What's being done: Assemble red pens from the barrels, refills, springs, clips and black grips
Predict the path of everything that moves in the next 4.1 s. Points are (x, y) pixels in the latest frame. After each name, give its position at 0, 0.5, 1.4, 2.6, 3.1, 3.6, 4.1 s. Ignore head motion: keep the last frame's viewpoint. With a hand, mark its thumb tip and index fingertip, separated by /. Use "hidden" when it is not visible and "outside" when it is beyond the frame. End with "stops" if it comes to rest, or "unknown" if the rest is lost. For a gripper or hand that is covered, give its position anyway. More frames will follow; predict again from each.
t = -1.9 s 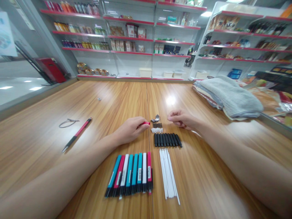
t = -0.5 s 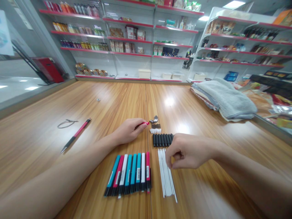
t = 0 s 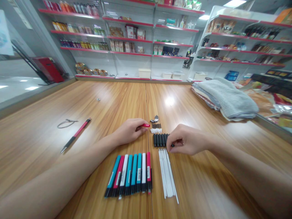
red pen barrel: (145, 126) (129, 114) (136, 116) (146, 128) (147, 128) (148, 128) (146, 119)
white ink refill: (173, 177) (173, 178) (172, 179) (178, 185) (169, 122) (174, 123) (157, 124)
left hand: (147, 129)/(148, 128) (132, 108)/(136, 113) (143, 118)/(143, 122) (150, 131)/(151, 131) (150, 131)/(150, 131) (149, 130)/(147, 131) (156, 122)/(154, 126)
right hand: (173, 151)/(170, 152) (178, 168)/(174, 171) (176, 168)/(172, 173) (187, 177)/(184, 180) (170, 123)/(167, 121) (167, 124)/(165, 121) (164, 131)/(155, 125)

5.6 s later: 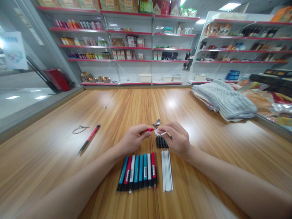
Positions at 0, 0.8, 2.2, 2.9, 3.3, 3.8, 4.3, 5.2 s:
red pen barrel: (149, 130) (151, 132) (149, 131) (145, 129) (148, 132) (149, 132) (148, 131) (142, 130)
white ink refill: (163, 133) (161, 136) (166, 131) (160, 127) (161, 132) (159, 131) (158, 130) (151, 126)
left hand: (152, 133)/(156, 131) (154, 134)/(159, 132) (154, 133)/(158, 129) (151, 129)/(151, 131) (155, 133)/(157, 133) (154, 134)/(157, 132) (154, 132)/(156, 131) (150, 129)/(150, 130)
right hand: (161, 133)/(158, 130) (160, 135)/(156, 131) (162, 132)/(156, 130) (164, 128)/(162, 126) (159, 133)/(158, 132) (159, 132)/(158, 132) (160, 132)/(159, 130) (170, 119)/(170, 123)

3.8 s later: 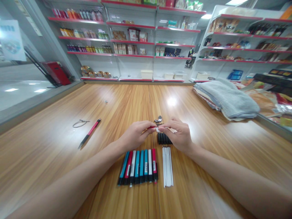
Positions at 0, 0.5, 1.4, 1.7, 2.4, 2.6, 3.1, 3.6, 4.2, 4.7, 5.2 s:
red pen barrel: (150, 128) (149, 127) (144, 126) stops
white ink refill: (161, 128) (159, 126) (153, 122) stops
left hand: (155, 130)/(158, 129) (155, 129)/(157, 127) (151, 125)/(151, 126) stops
right hand: (161, 129)/(160, 129) (161, 129)/(161, 126) (171, 117)/(171, 120) (173, 123)/(174, 126) (180, 137)/(186, 139) (181, 137)/(186, 140) (180, 135)/(185, 138) (179, 133)/(183, 136) (181, 133)/(183, 136) (179, 132)/(183, 135) (176, 129)/(179, 131)

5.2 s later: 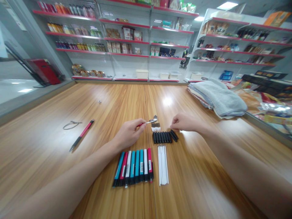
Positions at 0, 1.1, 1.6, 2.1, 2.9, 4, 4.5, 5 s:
small metal spring: hidden (160, 125) (157, 120) (156, 121) (152, 124) stops
right hand: (172, 128)/(174, 130) (162, 124)/(162, 125) (161, 119)/(158, 120) (160, 121)/(158, 121) (156, 125)/(153, 121) (176, 133)/(174, 132) (177, 132)/(178, 135) (173, 127)/(175, 128)

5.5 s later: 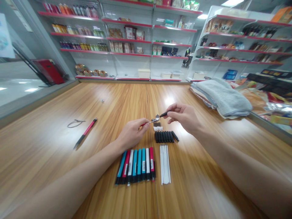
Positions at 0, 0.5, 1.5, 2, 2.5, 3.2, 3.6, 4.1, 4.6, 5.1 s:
black pen grip: (164, 114) (162, 117) (155, 122) stops
right hand: (167, 113)/(169, 111) (165, 116)/(167, 113) (159, 123)/(156, 120) (159, 125)/(157, 122) (159, 125)/(158, 122) (158, 126)/(157, 122) (158, 125)/(157, 122) (158, 126)/(157, 123) (157, 126)/(156, 123) (162, 119)/(159, 117)

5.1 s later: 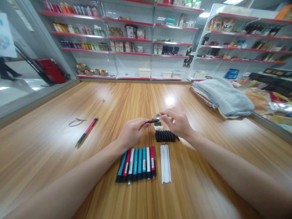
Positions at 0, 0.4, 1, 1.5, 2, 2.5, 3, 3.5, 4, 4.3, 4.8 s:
red pen barrel: (144, 123) (141, 122) stops
black pen grip: (154, 121) (150, 118) stops
silver pen tip: hidden hidden hidden (160, 114) (161, 114) (163, 114) (163, 107) (152, 113) stops
left hand: (149, 124)/(151, 123) (147, 122)/(148, 122) stops
right hand: (163, 118)/(160, 116) (164, 118)/(161, 116) (162, 113)/(157, 114) (162, 113)/(159, 114) (163, 113)/(161, 113) (165, 114)/(164, 115) (166, 107)/(162, 108) (156, 109)/(157, 111) (154, 112)/(155, 112) (155, 111)/(157, 112) (153, 115)/(154, 114)

